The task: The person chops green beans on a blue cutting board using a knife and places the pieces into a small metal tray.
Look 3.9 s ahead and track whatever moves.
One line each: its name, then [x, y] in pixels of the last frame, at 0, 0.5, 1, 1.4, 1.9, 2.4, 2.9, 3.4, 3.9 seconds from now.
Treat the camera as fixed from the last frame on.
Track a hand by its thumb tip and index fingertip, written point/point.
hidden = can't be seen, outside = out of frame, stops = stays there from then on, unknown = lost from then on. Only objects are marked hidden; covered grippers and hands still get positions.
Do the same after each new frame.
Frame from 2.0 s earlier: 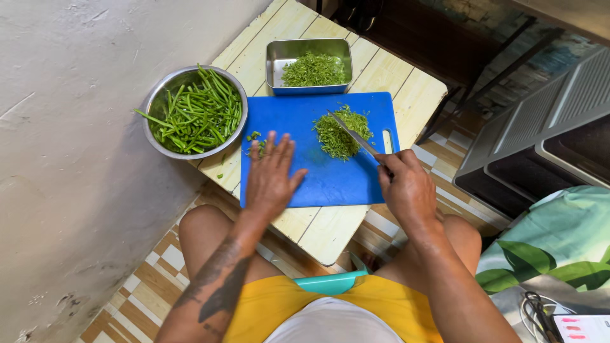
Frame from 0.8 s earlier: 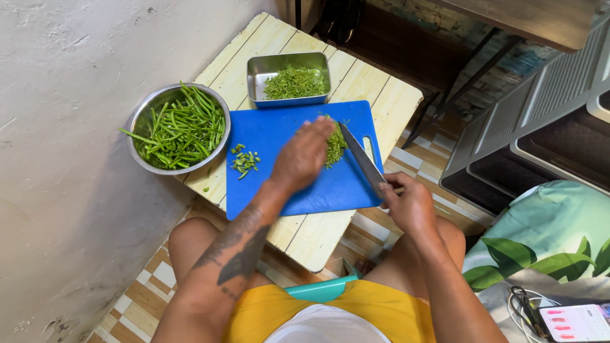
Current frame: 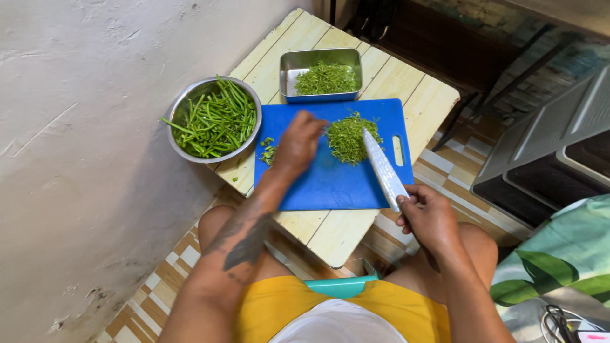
kitchen knife: [387, 177] [381, 183] [378, 184] [375, 186] [362, 188] [354, 188] [348, 190] [348, 185] [362, 181]
single green bean: hidden hidden hidden hidden [300, 163] [308, 172] [304, 172] [305, 175] hidden
left hand: [319, 133]/[325, 125] [215, 137]/[226, 133] [230, 143]/[234, 142] [206, 113]/[206, 109] [300, 161]/[296, 146] [310, 172]/[305, 171] [308, 171]/[303, 169] [307, 174]/[302, 172] [332, 173]/[329, 166]
right hand: [399, 198]/[399, 190] [392, 204]/[392, 198] [390, 205]/[390, 199] [387, 207]/[388, 201] [373, 208]/[373, 199] [372, 218]/[365, 193] [368, 218]/[358, 193] [370, 212]/[358, 190] [374, 203]/[372, 181]

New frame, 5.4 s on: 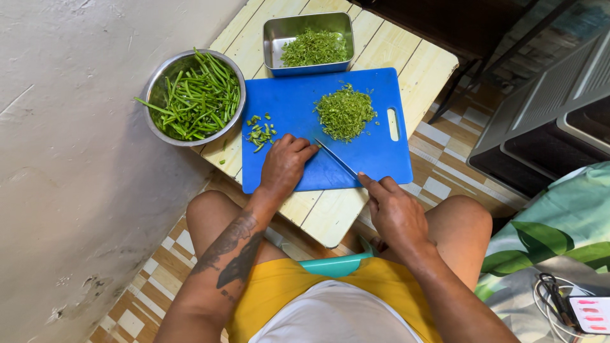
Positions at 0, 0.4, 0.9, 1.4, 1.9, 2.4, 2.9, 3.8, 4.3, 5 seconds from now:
kitchen knife: [348, 168] [345, 170] [343, 161] [338, 162] [338, 166] [342, 167] [342, 154] [336, 163] [340, 162] [341, 164]
right hand: [371, 200]/[360, 176] [370, 201]/[358, 177] [363, 188]/[353, 166] [359, 187]/[346, 166] [360, 193]/[347, 170] [364, 194]/[352, 172] [360, 179]/[350, 160] [358, 189]/[346, 168] stops

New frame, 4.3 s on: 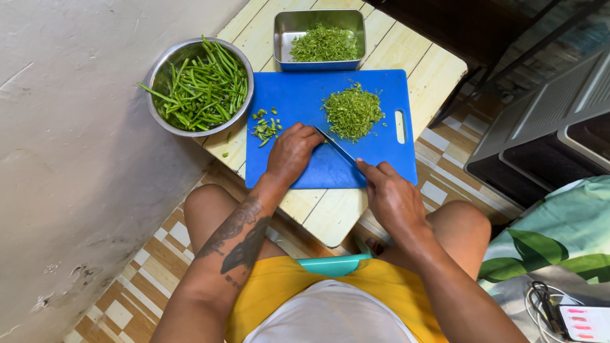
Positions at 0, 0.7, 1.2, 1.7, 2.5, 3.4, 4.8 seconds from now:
right hand: [367, 182]/[358, 163] [366, 184]/[358, 165] [366, 179]/[357, 156] [359, 175]/[348, 156] [363, 176]/[352, 155] [367, 180]/[359, 160] [360, 180]/[350, 159]

